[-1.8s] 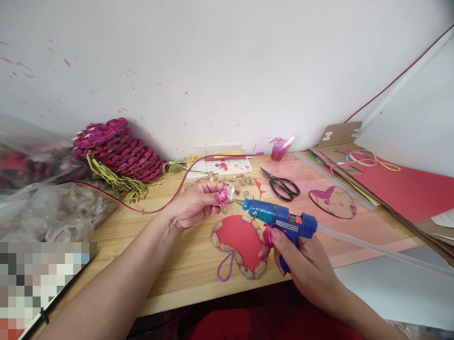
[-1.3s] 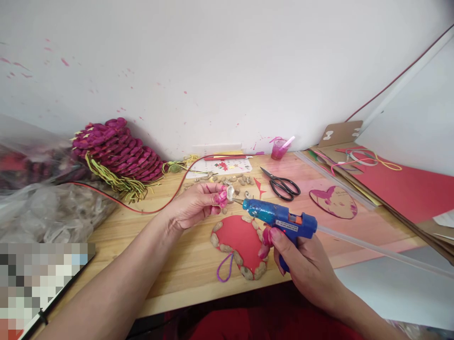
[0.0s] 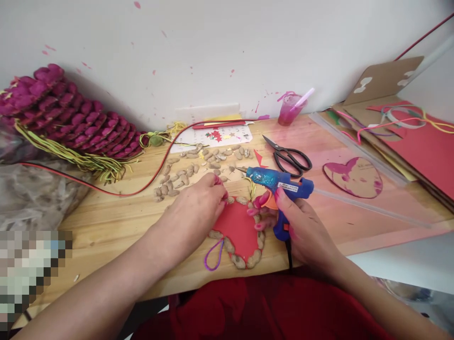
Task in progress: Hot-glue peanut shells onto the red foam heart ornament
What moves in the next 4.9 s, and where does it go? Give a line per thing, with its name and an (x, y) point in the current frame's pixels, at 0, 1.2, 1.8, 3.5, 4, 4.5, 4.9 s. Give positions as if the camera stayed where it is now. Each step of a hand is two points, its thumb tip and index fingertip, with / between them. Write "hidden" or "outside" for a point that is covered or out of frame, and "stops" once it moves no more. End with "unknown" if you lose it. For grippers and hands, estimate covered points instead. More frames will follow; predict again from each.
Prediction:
left hand: (221, 199)/(223, 204) (222, 199)/(222, 206) (221, 197)/(221, 204) (222, 195)/(225, 202) (225, 199)/(229, 202) (224, 197)/(230, 200) (202, 209)/(223, 188)

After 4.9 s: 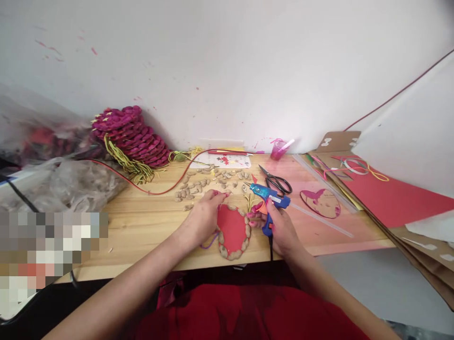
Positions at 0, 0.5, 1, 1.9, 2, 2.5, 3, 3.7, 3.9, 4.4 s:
blue hot glue gun: (270, 198) (270, 197) (269, 198) (269, 197) (269, 197) (267, 191) (281, 194) (287, 194) (295, 189) (300, 191)
left hand: (212, 209)/(229, 197) (223, 222)/(233, 210) (227, 224)/(233, 211) (229, 226)/(230, 220) (229, 226)/(231, 220) (228, 222)/(232, 216) (226, 222)/(230, 214) (228, 223)/(233, 210) stops
right hand: (266, 197)/(259, 206) (268, 198)/(259, 206) (266, 198)/(257, 208) (263, 199)/(257, 206) (264, 199)/(257, 206) (265, 191)/(256, 192) (277, 193)/(268, 195) (283, 192)/(277, 195) (293, 186)/(285, 187) (299, 190)/(291, 191)

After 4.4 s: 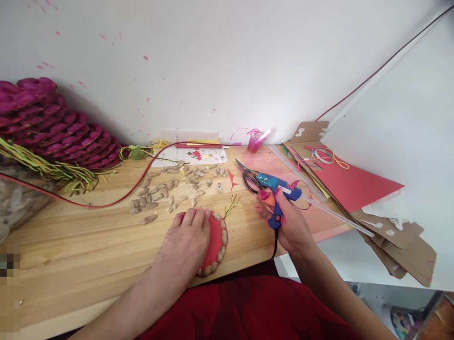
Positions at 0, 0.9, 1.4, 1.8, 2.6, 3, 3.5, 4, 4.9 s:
blue hot glue gun: (278, 189) (276, 191) (250, 194) (247, 195) (248, 196) (246, 196) (248, 197) stops
left hand: (200, 229)/(207, 213) (202, 231)/(208, 216) (204, 232)/(207, 221) (203, 233)/(206, 222) (203, 236)/(206, 225) (202, 231)/(205, 221) (200, 231)/(206, 219) (158, 221)/(168, 213) (141, 198)/(144, 207)
right hand: (276, 188)/(268, 189) (272, 190)/(263, 188) (250, 198)/(240, 204) (246, 198)/(238, 205) (248, 199)/(237, 208) (247, 199)/(237, 208) (249, 199)/(237, 208) stops

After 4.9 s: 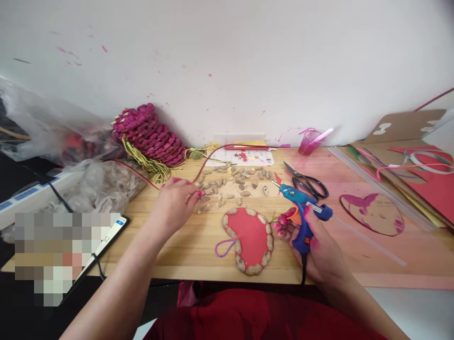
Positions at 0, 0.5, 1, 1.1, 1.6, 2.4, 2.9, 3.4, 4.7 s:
left hand: (199, 192)/(200, 199) (215, 202)/(216, 201) (193, 191)/(202, 191) (193, 194)/(201, 195) (185, 181)/(192, 182) (189, 191)/(196, 191) (210, 167)/(214, 167) (215, 195)/(217, 194) (205, 217)/(205, 219)
right hand: (305, 205)/(289, 213) (300, 205)/(288, 213) (295, 206)/(288, 212) (296, 205)/(290, 211) (291, 207)/(294, 210) (295, 206)/(289, 211) (299, 206)/(291, 212) (303, 204)/(290, 213) (304, 206)/(288, 214)

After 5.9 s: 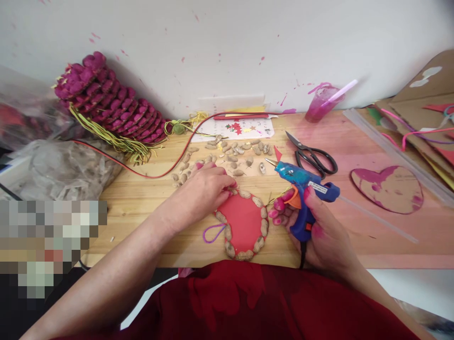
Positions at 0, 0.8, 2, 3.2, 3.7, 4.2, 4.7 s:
blue hot glue gun: (306, 183) (305, 186) (304, 181) (303, 252) (286, 272) (283, 276) (283, 272)
peanut shell: (232, 191) (229, 196) (231, 195) (205, 211) (189, 227) stops
left hand: (228, 189)/(231, 191) (216, 222)/(219, 201) (225, 194)/(226, 198) (205, 214)/(205, 215) (187, 232)/(194, 223) (185, 238)/(192, 226) (186, 237)/(195, 225)
right hand: (307, 186)/(289, 198) (302, 185)/(280, 195) (300, 183)/(283, 194) (289, 269)/(274, 289) (268, 294)/(253, 306) (264, 298)/(251, 310) (264, 296)/(251, 308)

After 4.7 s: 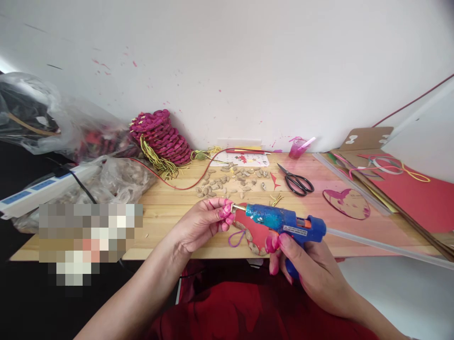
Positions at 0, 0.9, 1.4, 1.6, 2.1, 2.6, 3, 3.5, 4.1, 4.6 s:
blue hot glue gun: (288, 225) (287, 222) (285, 222) (284, 225) (284, 227) (283, 227) (284, 227) (286, 226) (303, 201) (290, 194)
peanut shell: (233, 207) (232, 206) (229, 203) (228, 202) (229, 203) (229, 203) (229, 202) (230, 202) (233, 195) hidden
left hand: (233, 209)/(232, 210) (233, 210)/(230, 210) (228, 205)/(226, 205) (228, 205)/(226, 204) (230, 206)/(228, 206) (229, 206)/(227, 205) (229, 206)/(227, 205) (231, 205)/(230, 206) (235, 197)/(230, 194) (243, 198)/(247, 203)
right hand: (280, 236)/(272, 255) (279, 231)/(273, 253) (275, 233)/(273, 262) (275, 237)/(274, 268) (274, 238)/(275, 270) (273, 239)/(274, 269) (274, 238)/(274, 266) (275, 238)/(274, 264) (298, 203)/(287, 218) (286, 193)/(277, 200)

